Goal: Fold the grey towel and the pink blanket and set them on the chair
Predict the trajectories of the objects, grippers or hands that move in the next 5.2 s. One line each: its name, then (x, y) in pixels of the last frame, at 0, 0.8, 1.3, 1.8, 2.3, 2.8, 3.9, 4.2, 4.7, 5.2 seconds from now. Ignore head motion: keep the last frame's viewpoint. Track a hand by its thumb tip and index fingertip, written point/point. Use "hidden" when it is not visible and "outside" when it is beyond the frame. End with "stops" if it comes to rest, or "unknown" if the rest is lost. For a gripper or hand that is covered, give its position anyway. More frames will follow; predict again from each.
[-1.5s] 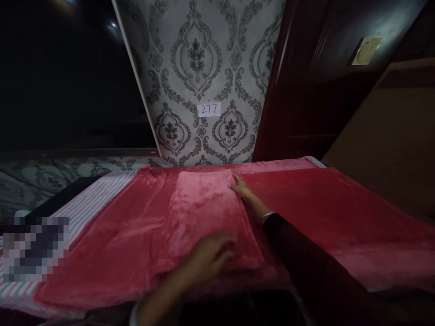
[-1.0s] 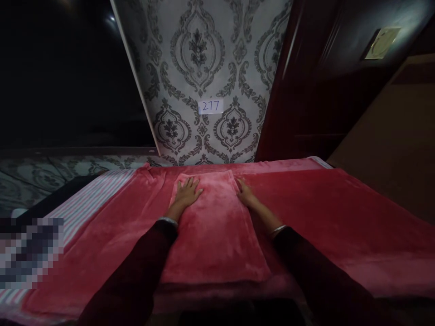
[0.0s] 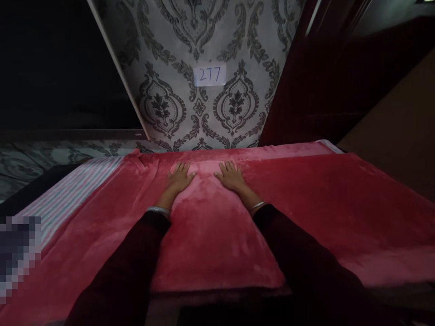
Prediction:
left hand: (194, 172)/(188, 165) (205, 214)/(204, 195) (198, 243)/(201, 222) (187, 282)/(191, 254) (188, 283)/(189, 257) (185, 265)/(186, 258) (190, 237)/(197, 218) (182, 259)/(197, 250) (185, 272)/(189, 262) (184, 262)/(185, 267)
right hand: (214, 173)/(219, 164) (232, 212)/(229, 194) (268, 237)/(257, 224) (275, 270)/(265, 239) (276, 274)/(258, 239) (271, 241)/(261, 228) (248, 220)/(239, 199) (280, 273)/(257, 249) (272, 262)/(263, 257) (264, 244)/(261, 237)

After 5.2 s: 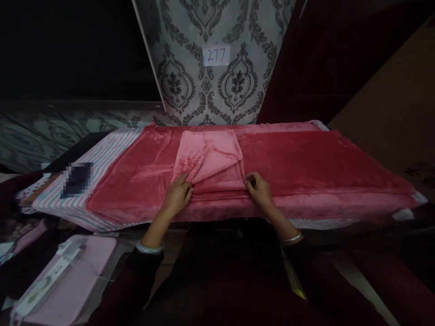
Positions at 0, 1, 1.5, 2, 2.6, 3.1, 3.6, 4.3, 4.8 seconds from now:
left hand: (191, 188)/(191, 192) (210, 155)/(208, 154) (216, 157)/(215, 157) (233, 175)/(235, 175) (237, 185)/(238, 184) (202, 187)/(204, 185) (185, 189)/(190, 191) (195, 192)/(190, 187) (190, 190)/(194, 187)
right hand: (245, 181)/(244, 179) (243, 182)/(241, 182) (243, 182)/(241, 182) (245, 183)/(242, 182) (245, 187)/(246, 169) (244, 186)/(238, 179) stops

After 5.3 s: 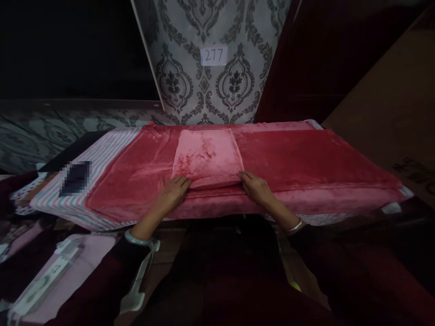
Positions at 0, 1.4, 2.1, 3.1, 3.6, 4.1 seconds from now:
left hand: (184, 188)/(192, 183) (219, 196)/(225, 182) (233, 204)/(238, 185) (208, 185)/(203, 172) (196, 184)/(195, 172) (216, 190)/(219, 176)
right hand: (246, 181)/(236, 175) (245, 185)/(235, 179) (236, 173)/(230, 159) (227, 182)/(225, 171) (226, 181)/(223, 171) (228, 179)/(227, 168)

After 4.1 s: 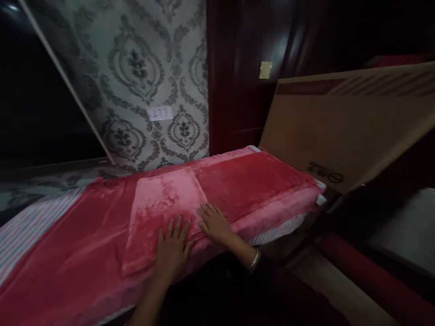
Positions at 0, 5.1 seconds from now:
pink plush blanket: (217, 197) (213, 189)
left hand: (189, 239)/(190, 222) (210, 170)/(205, 165)
right hand: (199, 222)/(197, 210) (240, 213)/(224, 202)

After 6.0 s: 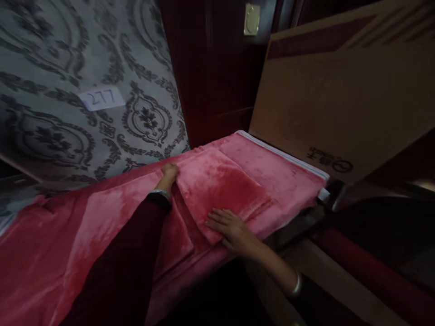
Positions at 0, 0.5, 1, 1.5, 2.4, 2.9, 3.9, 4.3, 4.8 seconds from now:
left hand: (181, 163)/(178, 163) (193, 167)/(188, 161) (198, 174)/(190, 166) (198, 174)/(188, 166) (218, 194)/(210, 177) (220, 199)/(213, 184) (208, 226)/(214, 228) (205, 229)/(208, 231) (203, 231)/(210, 232)
right hand: (223, 240)/(203, 226) (213, 172)/(213, 159) (203, 166)/(204, 159) (211, 161)/(213, 156) (224, 185)/(223, 174) (235, 185)/(233, 175) (254, 193)/(250, 185) (255, 194)/(249, 185) (225, 226)/(217, 218)

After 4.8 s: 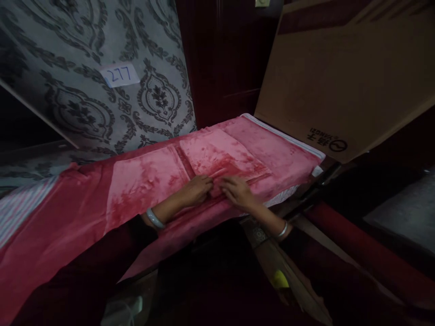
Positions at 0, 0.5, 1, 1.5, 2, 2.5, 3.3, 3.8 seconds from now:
pink plush blanket: (185, 175) (188, 175) (189, 178) (189, 176) (185, 174) (185, 174) (185, 174) (191, 181)
left hand: (206, 191)/(211, 193) (182, 149)/(184, 145) (186, 145)/(184, 144) (185, 143)/(182, 142) (209, 162)/(207, 151) (225, 189)/(224, 172) (193, 185)/(194, 172) (117, 199)/(119, 203)
right hand: (224, 187)/(218, 183) (217, 198)/(211, 191) (218, 198)/(213, 191) (218, 197)/(212, 189) (205, 204)/(201, 190) (240, 171)/(238, 160) (241, 172)/(239, 164) (189, 198)/(185, 182)

